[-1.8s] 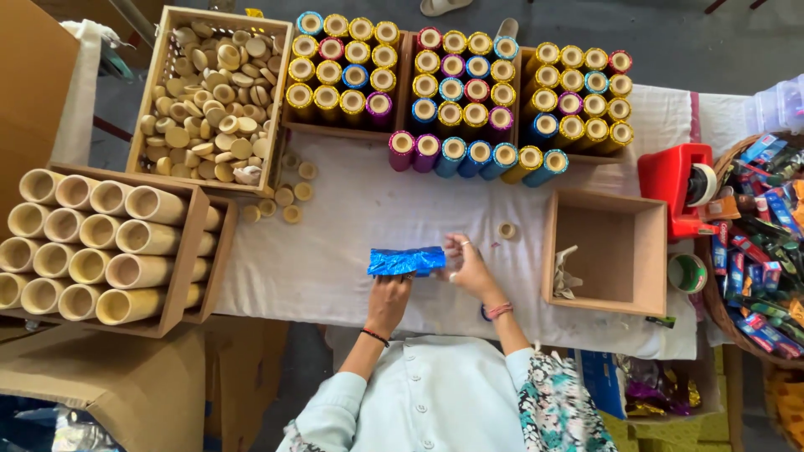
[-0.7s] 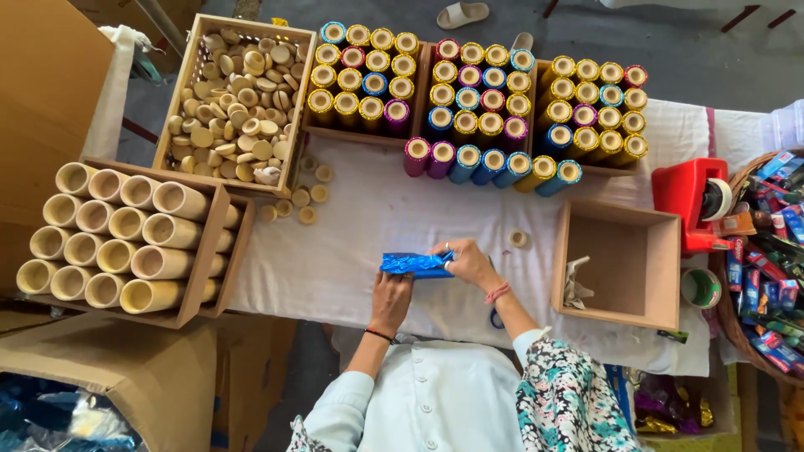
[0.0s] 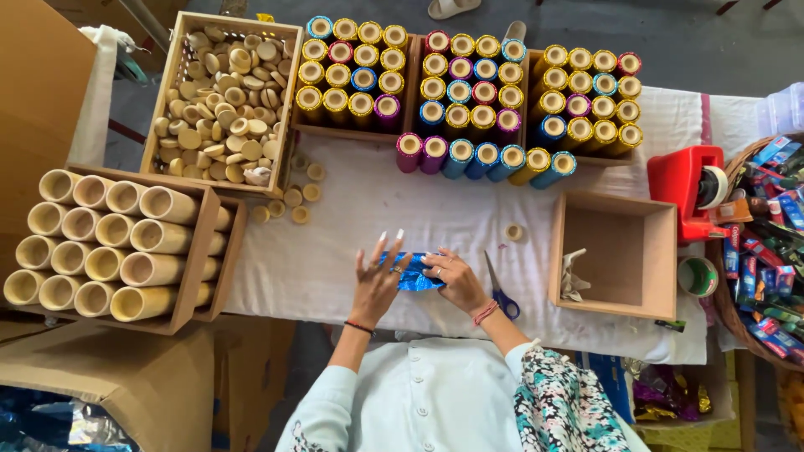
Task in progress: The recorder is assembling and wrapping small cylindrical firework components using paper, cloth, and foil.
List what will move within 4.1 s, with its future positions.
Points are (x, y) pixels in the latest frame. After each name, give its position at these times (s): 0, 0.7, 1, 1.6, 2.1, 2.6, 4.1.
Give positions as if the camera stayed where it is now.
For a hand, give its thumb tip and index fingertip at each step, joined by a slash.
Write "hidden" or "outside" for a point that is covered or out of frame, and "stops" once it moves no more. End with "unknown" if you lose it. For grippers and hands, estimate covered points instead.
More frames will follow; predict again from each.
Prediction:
blue foil-wrapped tube: (413, 271) (416, 254) (414, 249) (429, 253) (424, 258) (419, 277) (473, 295)
left hand: (393, 269)/(403, 252) (405, 267)/(415, 247) (405, 254)/(411, 241) (416, 266)/(416, 245) (388, 241)/(391, 226) (391, 255)/(416, 257) (476, 312)/(464, 278)
right hand: (436, 282)/(426, 273) (437, 262)/(434, 254) (427, 267)/(419, 239) (435, 270)/(426, 251) (436, 275)/(436, 252) (439, 291)/(441, 265) (483, 305)/(492, 298)

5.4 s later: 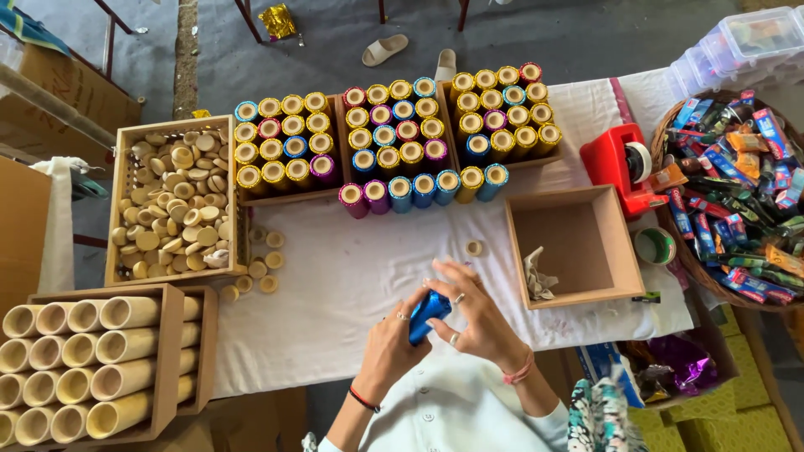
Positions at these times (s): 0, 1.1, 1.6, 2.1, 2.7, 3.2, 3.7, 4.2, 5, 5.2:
blue foil-wrapped tube: (427, 315) (409, 286) stops
left hand: (423, 336)/(418, 284) (402, 307)/(380, 274) (412, 288)/(409, 267) (409, 288)/(407, 268) (407, 286)/(405, 268) (395, 293)/(392, 267) (402, 284)/(400, 268) (401, 283)/(399, 270) (392, 285)/(398, 271) (400, 290)/(397, 271)
right hand: (430, 321)/(431, 280) (405, 299)/(406, 269) (410, 299)/(409, 272) (422, 288)/(420, 271) (415, 286)/(416, 282) (412, 282)/(411, 265) (413, 284)/(409, 275) stops

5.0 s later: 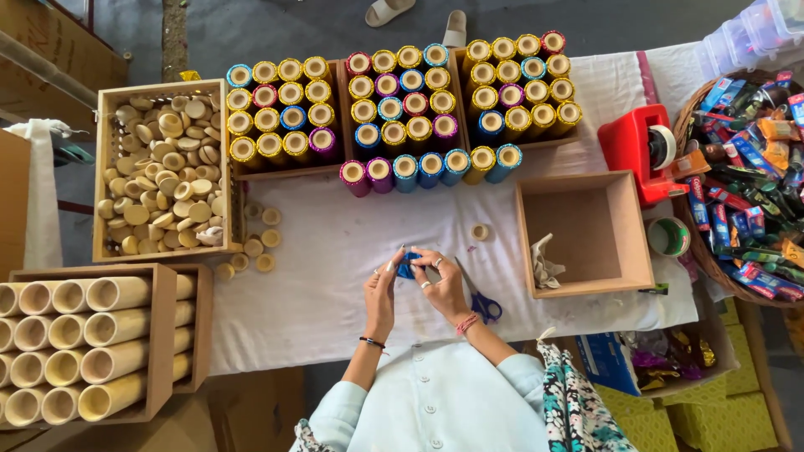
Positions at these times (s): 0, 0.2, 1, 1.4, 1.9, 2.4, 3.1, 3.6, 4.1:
left hand: (392, 268)/(399, 253) (401, 272)/(398, 253) (399, 269)/(400, 265) (397, 268)/(386, 243) (400, 264)/(393, 244) (402, 263)/(400, 246) stops
right hand: (414, 269)/(414, 263) (414, 269)/(413, 262) (410, 272)/(413, 254) (408, 259)/(408, 248) (411, 261)/(408, 252) (413, 263)/(409, 250) (410, 266)/(411, 249) (417, 260)/(410, 249) (414, 254)/(415, 242)

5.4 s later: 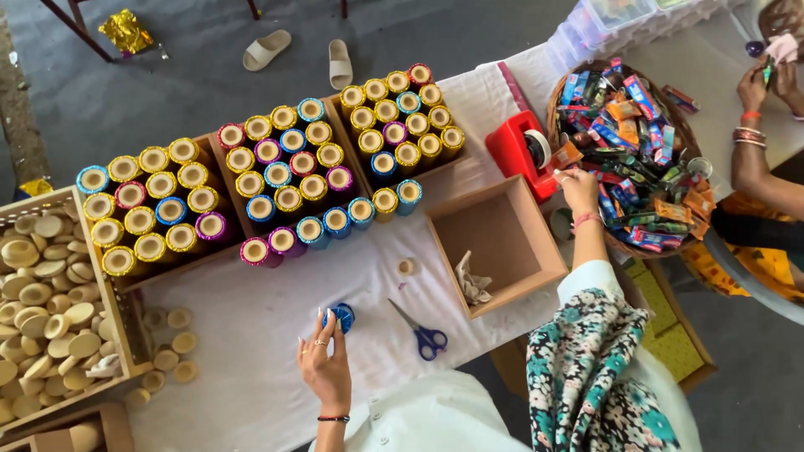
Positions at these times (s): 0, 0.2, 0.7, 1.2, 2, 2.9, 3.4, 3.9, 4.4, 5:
left hand: (337, 328)/(331, 314) (337, 326)/(331, 314) (336, 325)/(330, 313) (332, 327)/(325, 315) (330, 330)/(321, 319) (328, 332)/(319, 318) (331, 337)/(320, 318) (327, 337)/(313, 322) (331, 332)/(326, 326) (329, 333)/(310, 325)
right hand: (556, 171)/(558, 174) (557, 171)/(560, 176) (564, 184)/(565, 186) (558, 210)/(557, 209) (349, 318)/(345, 316) (334, 320)/(332, 318) (333, 325)/(330, 317) (334, 325)/(332, 317) (332, 321)/(328, 306) (331, 313)/(323, 302)

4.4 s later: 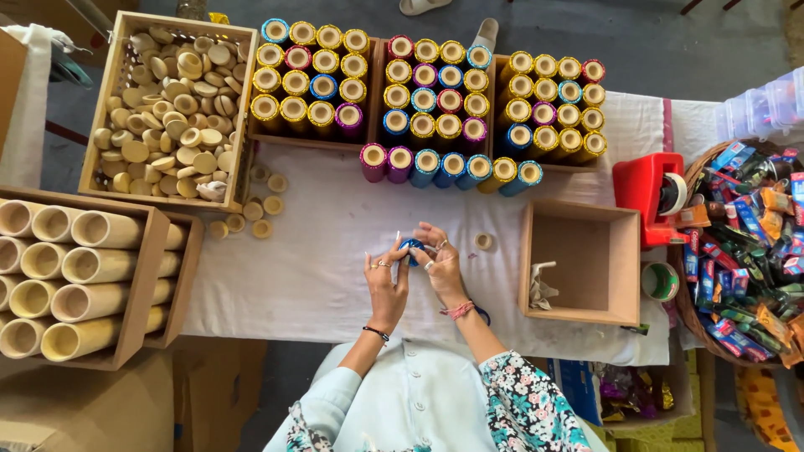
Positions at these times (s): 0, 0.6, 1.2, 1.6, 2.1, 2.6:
blue foil-wrapped tube: (412, 252) (411, 254) (408, 250) (399, 245) (396, 250) (396, 252)
left hand: (407, 262)/(406, 255) (407, 261)/(395, 246) (380, 255)/(403, 263) (409, 253)/(396, 237) (402, 254)/(395, 236) (398, 251)/(391, 238)
right hand: (414, 253)/(416, 239) (415, 246)/(412, 233) (449, 229)/(426, 224) (435, 254)/(426, 239) (418, 272)/(414, 249) (407, 288)/(412, 249)

